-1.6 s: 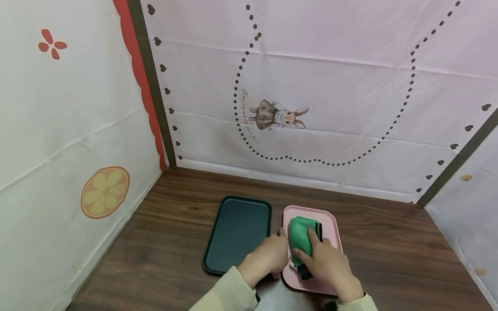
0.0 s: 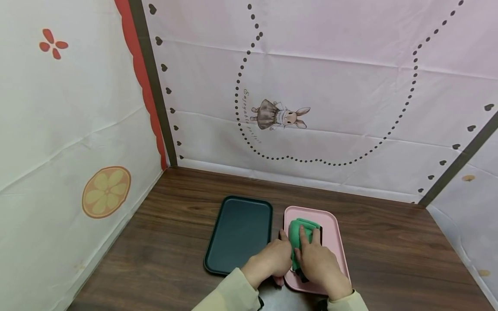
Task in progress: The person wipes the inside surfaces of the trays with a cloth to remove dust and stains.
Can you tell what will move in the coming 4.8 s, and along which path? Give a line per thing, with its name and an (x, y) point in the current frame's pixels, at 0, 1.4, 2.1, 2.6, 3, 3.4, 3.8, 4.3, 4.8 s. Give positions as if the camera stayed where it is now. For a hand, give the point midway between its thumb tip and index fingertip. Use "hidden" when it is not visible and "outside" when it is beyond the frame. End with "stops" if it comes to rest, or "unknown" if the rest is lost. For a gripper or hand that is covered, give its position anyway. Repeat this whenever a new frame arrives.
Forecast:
folded green cloth: (304, 244) (304, 248) (303, 248) (304, 248) (307, 249) (312, 251) (317, 252) (323, 253) (326, 254)
right hand: (287, 236) (281, 244) (280, 245) (283, 246) (286, 247) (293, 248) (298, 249) (303, 250) (307, 251)

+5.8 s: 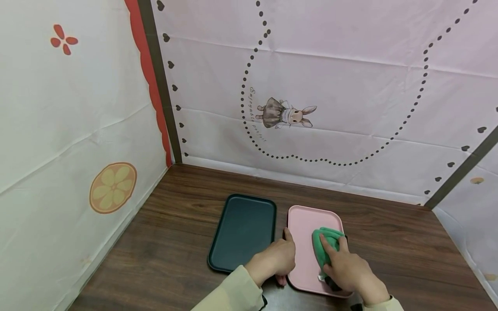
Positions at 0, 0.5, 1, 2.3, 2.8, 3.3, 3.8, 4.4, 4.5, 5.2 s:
folded green cloth: (329, 252) (329, 247) (328, 243) (327, 233) (328, 231) (328, 230) (327, 230) (327, 230) (326, 230) (320, 229)
right hand: (310, 248) (309, 242) (309, 238) (309, 228) (310, 225) (313, 225) (312, 225) (311, 225) (311, 224) (304, 224)

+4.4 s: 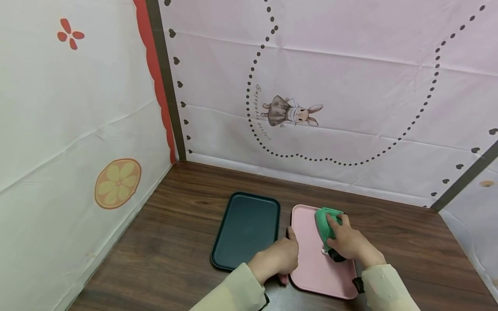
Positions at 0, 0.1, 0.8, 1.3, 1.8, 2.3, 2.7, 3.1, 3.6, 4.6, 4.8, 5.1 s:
folded green cloth: (331, 231) (330, 230) (324, 229) (317, 227) (313, 226) (309, 225) (309, 225) (309, 225) (308, 225) (308, 227) (308, 228) (308, 231)
right hand: (315, 225) (315, 224) (307, 224) (303, 222) (297, 221) (292, 219) (293, 218) (290, 217) (288, 218) (287, 222) (287, 223) (288, 226)

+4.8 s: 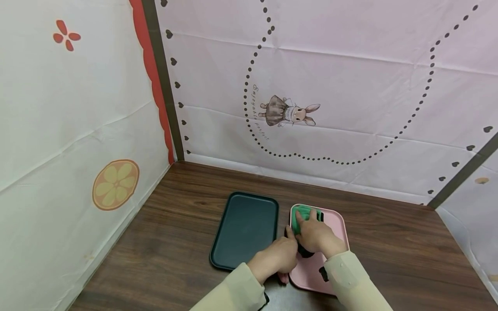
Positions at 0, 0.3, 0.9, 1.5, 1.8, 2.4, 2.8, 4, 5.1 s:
folded green cloth: (307, 227) (307, 230) (307, 237) (308, 242) (308, 244) (309, 247) (309, 247) (310, 248) (319, 251)
right hand: (286, 223) (286, 226) (287, 232) (286, 238) (286, 240) (285, 243) (285, 242) (289, 246) (299, 249)

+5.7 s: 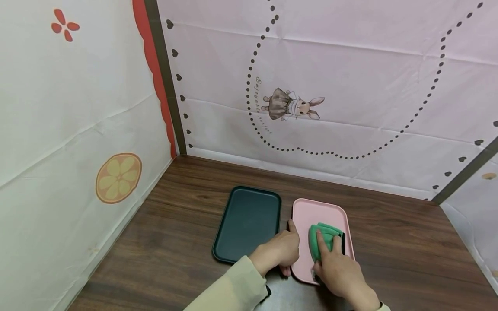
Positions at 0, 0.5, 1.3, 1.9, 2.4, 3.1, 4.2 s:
folded green cloth: (326, 247) (329, 248) (334, 250) (336, 251) (336, 251) (336, 252) (334, 244)
right hand: (305, 245) (308, 245) (314, 247) (316, 249) (313, 248) (315, 247) (313, 237)

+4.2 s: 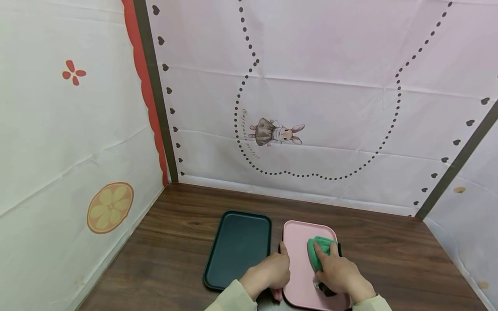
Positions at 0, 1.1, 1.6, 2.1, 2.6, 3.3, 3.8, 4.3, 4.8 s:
folded green cloth: (324, 261) (322, 253) (322, 250) (321, 247) (321, 246) (318, 245) (311, 244) (308, 243) (304, 243)
right hand: (304, 255) (302, 248) (302, 245) (302, 242) (301, 241) (296, 239) (291, 239) (286, 239) (283, 238)

